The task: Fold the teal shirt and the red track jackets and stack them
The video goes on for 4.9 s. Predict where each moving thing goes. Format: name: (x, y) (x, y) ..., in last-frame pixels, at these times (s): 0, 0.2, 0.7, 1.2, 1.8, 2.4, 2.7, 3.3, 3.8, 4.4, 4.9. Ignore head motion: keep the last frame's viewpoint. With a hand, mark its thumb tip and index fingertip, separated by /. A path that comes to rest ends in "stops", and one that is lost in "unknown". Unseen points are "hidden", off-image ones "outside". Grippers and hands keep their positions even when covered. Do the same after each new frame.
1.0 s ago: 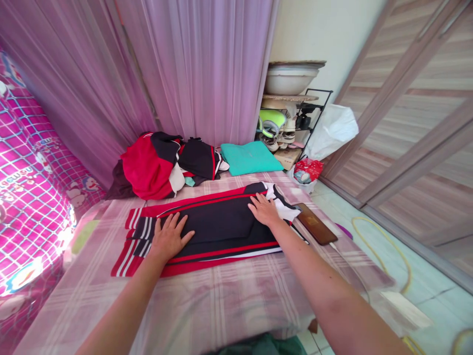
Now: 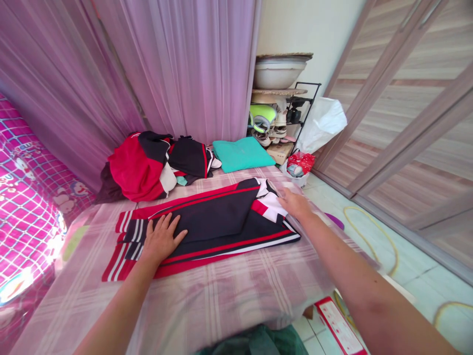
left hand: (184, 231)/(179, 216) (184, 231)/(179, 216) (184, 231)/(178, 216) (184, 232)/(178, 217) (186, 232)/(180, 218) (187, 232)/(181, 218) (186, 231)/(181, 217) (167, 259)/(167, 244) (162, 262)/(165, 249) (161, 262)/(166, 250) (112, 273)/(108, 271)
right hand: (277, 199)/(279, 191) (284, 202)/(278, 193) (256, 205)/(258, 197) (243, 191)/(245, 184) (233, 192)/(234, 185) (221, 212)/(222, 204) (224, 225)/(222, 214) (239, 232)/(236, 222) (241, 234)/(238, 224) stops

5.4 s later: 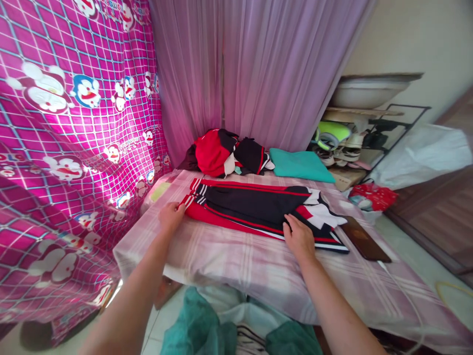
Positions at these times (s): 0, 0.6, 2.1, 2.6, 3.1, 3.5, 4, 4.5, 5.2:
red and black track jacket: (253, 210) (252, 206) (258, 205) (258, 205) (257, 203) (254, 201) (269, 196) (286, 211) (291, 211)
left hand: (184, 204)/(184, 208) (189, 207)/(189, 203) (214, 206)/(212, 207) (190, 183)/(188, 187) (199, 184)/(193, 186) (202, 187)/(197, 185) (227, 164)/(225, 163) (299, 170)/(299, 169) (296, 187)/(295, 183)
right hand: (286, 223)/(283, 216) (306, 239)/(303, 234) (271, 223)/(269, 211) (235, 211)/(231, 208) (189, 221)/(193, 210) (193, 210)/(191, 211) (226, 203)/(222, 197) (317, 210)/(312, 205) (312, 209)/(315, 197)

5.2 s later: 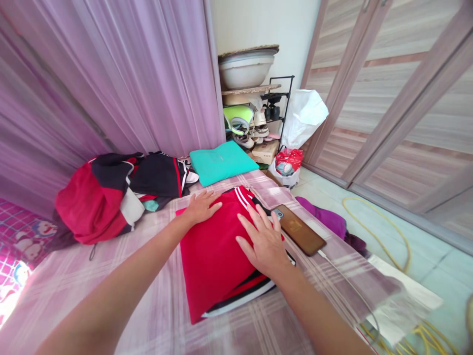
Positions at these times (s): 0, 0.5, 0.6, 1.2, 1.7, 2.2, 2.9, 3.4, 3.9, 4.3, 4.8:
red and black track jacket: (223, 248) (225, 247) (226, 248) (201, 257) (202, 256) (200, 258) (205, 258) (197, 264) (197, 266) (197, 264) (202, 258)
left hand: (222, 205)/(221, 195) (205, 209)/(197, 209) (203, 212)/(193, 213) (156, 254)/(157, 259) (168, 231)/(166, 236) (179, 227)/(177, 210) unknown
right hand: (244, 235)/(242, 216) (262, 235)/(270, 226) (262, 237)/(271, 228) (238, 204)/(237, 201) (235, 225)/(239, 229) (230, 225)/(229, 224) (245, 216)/(239, 210) (228, 213)/(227, 211) (227, 217)/(231, 221) (224, 223)/(223, 224) (238, 224)/(236, 225)

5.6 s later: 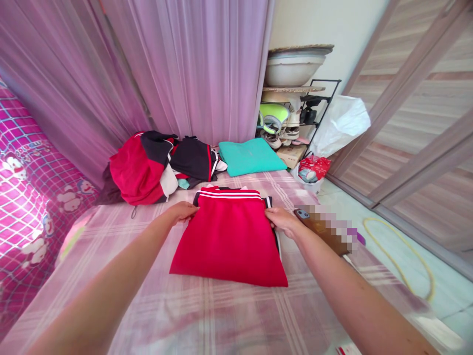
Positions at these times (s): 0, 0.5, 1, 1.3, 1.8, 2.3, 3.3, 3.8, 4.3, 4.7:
red and black track jacket: (231, 237) (232, 229) (229, 235) (233, 231) (231, 230) (233, 230) (242, 234) (238, 241) (240, 243) (241, 248)
left hand: (206, 211)/(196, 216) (203, 194)/(195, 198) unknown
right hand: (259, 215)/(262, 221) (270, 202)/(270, 207) (265, 208)/(267, 217) (273, 210)/(275, 214) (272, 201)/(269, 201) (270, 230)/(269, 241) (284, 233)/(285, 221) (241, 207)/(242, 197) (252, 197)/(251, 193) (253, 198)/(253, 196)

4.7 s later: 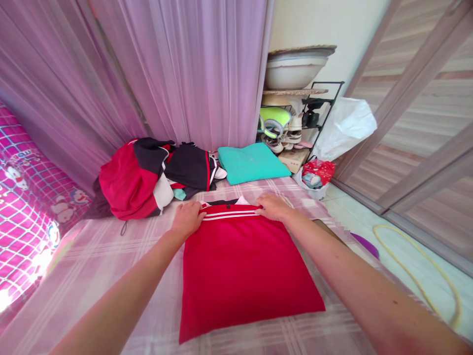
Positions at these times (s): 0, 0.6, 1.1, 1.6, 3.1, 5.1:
red and black track jacket: (244, 268) (242, 266) (240, 259) (239, 253) (239, 254) (250, 161)
left hand: (203, 211)/(202, 211) (203, 212)/(201, 207) (199, 215)/(196, 205) (218, 251)/(216, 235) (195, 281)/(190, 254) (235, 174)/(229, 168)
right hand: (255, 209)/(256, 207) (251, 210)/(247, 201) (260, 207)/(258, 196) (262, 243)/(259, 225) (292, 264)/(291, 240) (279, 165)/(275, 164)

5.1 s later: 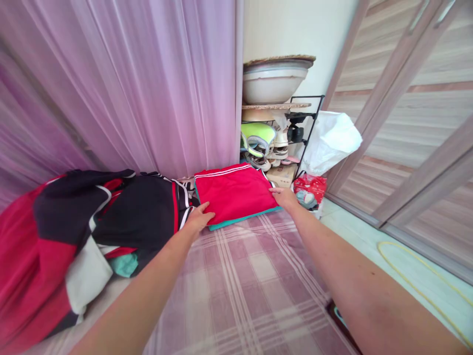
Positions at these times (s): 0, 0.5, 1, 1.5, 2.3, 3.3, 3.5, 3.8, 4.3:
red, black and white track jacket: (52, 251) (52, 251) (52, 251) (52, 251) (52, 251) (32, 257) (32, 258) (28, 277) (35, 261)
right hand: (271, 194)/(267, 191) (267, 190)/(270, 187) (238, 194)/(237, 181) (231, 221)/(232, 208) (239, 310)/(231, 295) (243, 306)/(234, 294) stops

